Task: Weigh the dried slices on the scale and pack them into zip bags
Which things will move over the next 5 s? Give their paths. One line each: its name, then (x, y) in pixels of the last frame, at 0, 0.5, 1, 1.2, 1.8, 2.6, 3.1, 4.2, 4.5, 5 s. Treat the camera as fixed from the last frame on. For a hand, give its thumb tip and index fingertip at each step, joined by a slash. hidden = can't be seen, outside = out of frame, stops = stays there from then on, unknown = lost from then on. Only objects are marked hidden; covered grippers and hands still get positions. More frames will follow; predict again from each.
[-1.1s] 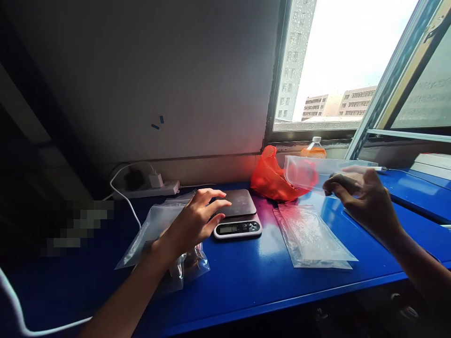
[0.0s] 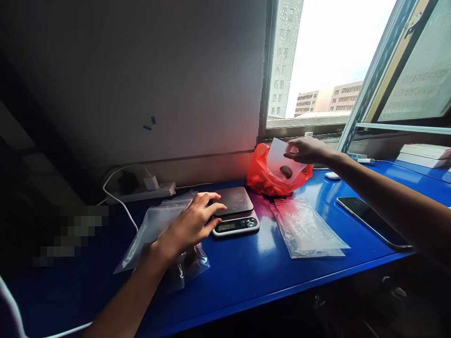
clear zip bag with dark slices: (285, 161) (286, 166) (300, 154) (246, 174) (230, 181) (249, 242) (234, 216) (305, 230) stops
left hand: (217, 218)/(225, 211) (220, 222)/(227, 215) (231, 220)/(234, 206) (222, 201)/(226, 202) (196, 188)/(194, 189) (222, 208)/(221, 219) (209, 200)/(209, 205) (170, 211)/(175, 208) (171, 211)/(172, 208) (169, 214)/(171, 216)
right hand: (285, 153)/(288, 154) (287, 152)/(293, 153) (329, 143)/(321, 139) (281, 160)/(279, 162) (261, 188)/(260, 184) (240, 211)/(223, 206) (259, 182)/(254, 188) (302, 191)/(305, 194) (295, 190)/(303, 180) (295, 219)/(296, 213)

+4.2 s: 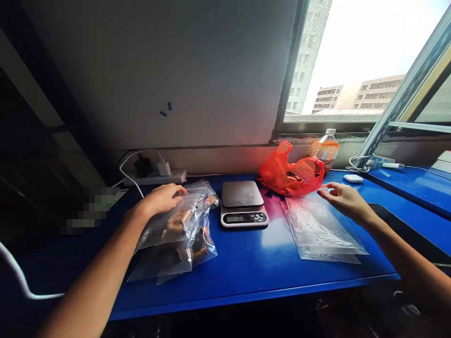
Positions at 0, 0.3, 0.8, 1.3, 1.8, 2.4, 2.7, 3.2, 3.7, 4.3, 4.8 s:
clear zip bag with light brown slices: (171, 223) (171, 223) (170, 225) (212, 221) (217, 252) (219, 247) (226, 217) (276, 170) (297, 167) (311, 166) (301, 153)
left hand: (181, 196)/(185, 193) (182, 196)/(183, 194) (180, 199)/(182, 201) (219, 193)/(222, 196) (228, 206)/(231, 211) (220, 202)/(218, 205) (206, 182)/(204, 188) (240, 162)/(239, 166) (220, 195)/(222, 186) (210, 198)/(216, 191) (212, 200)/(216, 194)
right hand: (318, 190)/(320, 193) (311, 188)/(319, 178) (307, 218)/(308, 212) (233, 194)/(234, 186) (238, 207)/(238, 202) (231, 204)/(246, 214) (251, 180)/(249, 179) (283, 195)/(272, 188) unknown

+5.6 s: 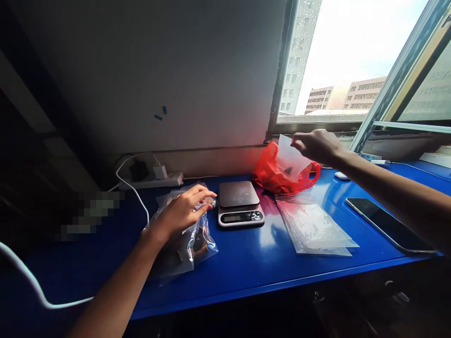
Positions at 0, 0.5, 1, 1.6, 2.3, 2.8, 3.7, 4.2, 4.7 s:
clear zip bag with light brown slices: (292, 159) (299, 143) (319, 135) (256, 170) (237, 210) (256, 251) (246, 215) (251, 210) (316, 222)
clear zip bag with brown slices: hidden hidden hidden hidden (163, 225) (163, 225) (163, 225) (163, 225) (175, 226)
left hand: (211, 205)/(217, 199) (212, 207)/(218, 202) (214, 209)/(220, 204) (214, 189)/(215, 192) (208, 202)/(205, 208) (224, 211)/(224, 215) (219, 199)/(220, 204) (223, 193)/(223, 197) (188, 193)/(193, 193)
right hand: (295, 141)/(296, 139) (316, 136)/(315, 134) (339, 131)/(338, 128) (278, 170)/(279, 174) (281, 172)/(282, 172) (233, 211)/(218, 205) (258, 182)/(255, 176) (266, 174)/(261, 173) unknown

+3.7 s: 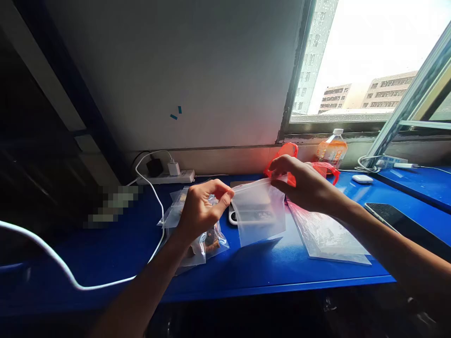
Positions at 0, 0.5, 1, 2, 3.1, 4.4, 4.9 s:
clear zip bag with light brown slices: (259, 212) (264, 207) (330, 224) stops
clear zip bag with brown slices: (176, 221) (176, 221) (187, 220) (218, 224) (223, 221) hidden (302, 158)
left hand: (233, 195)/(234, 200) (236, 189)/(236, 193) (200, 189)/(204, 189) (231, 199)/(233, 204) (215, 181)/(215, 184) unknown
right hand: (271, 180)/(269, 174) (281, 171)/(275, 171) unknown

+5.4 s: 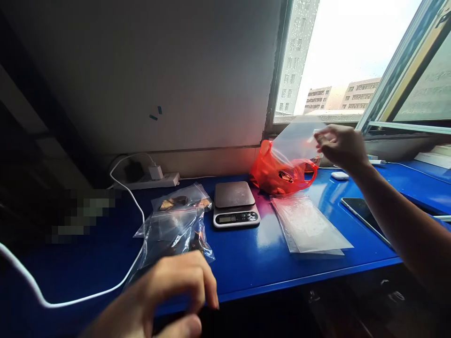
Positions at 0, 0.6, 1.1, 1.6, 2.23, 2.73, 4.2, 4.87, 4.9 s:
clear zip bag with brown slices: (297, 143) (240, 171) (238, 200) (233, 228) (248, 240) (243, 236) hidden (306, 221) (306, 221)
clear zip bag with dark and tan slices: (180, 201) (180, 201) (180, 201) (180, 201) (180, 201) (180, 201) (192, 200) (225, 207) (225, 207)
right hand: (319, 139)/(316, 139) (249, 184)/(251, 190) (277, 170)/(269, 170) (246, 196)/(246, 183) (236, 204)/(227, 194) (238, 197)/(234, 189) unknown

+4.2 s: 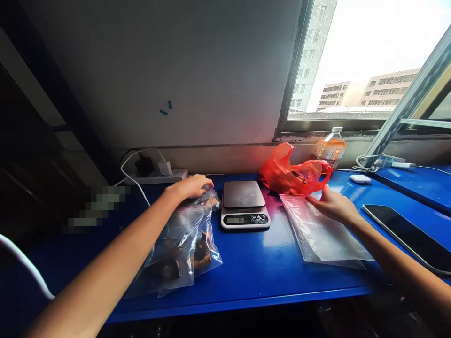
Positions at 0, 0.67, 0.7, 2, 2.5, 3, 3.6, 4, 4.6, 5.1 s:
clear zip bag with dark and tan slices: (199, 197) (236, 209) (236, 210) (238, 222) (237, 207) (236, 214) (271, 170) (342, 172) (320, 172) (301, 152)
left hand: (205, 191)/(213, 190) (244, 207)/(248, 208) (243, 206)/(246, 205) (240, 215)/(244, 220) (235, 208)/(240, 213) (247, 240)/(252, 200) (288, 186)/(252, 144) (289, 178)/(281, 176) (290, 155)/(283, 155) (278, 152)/(281, 137)

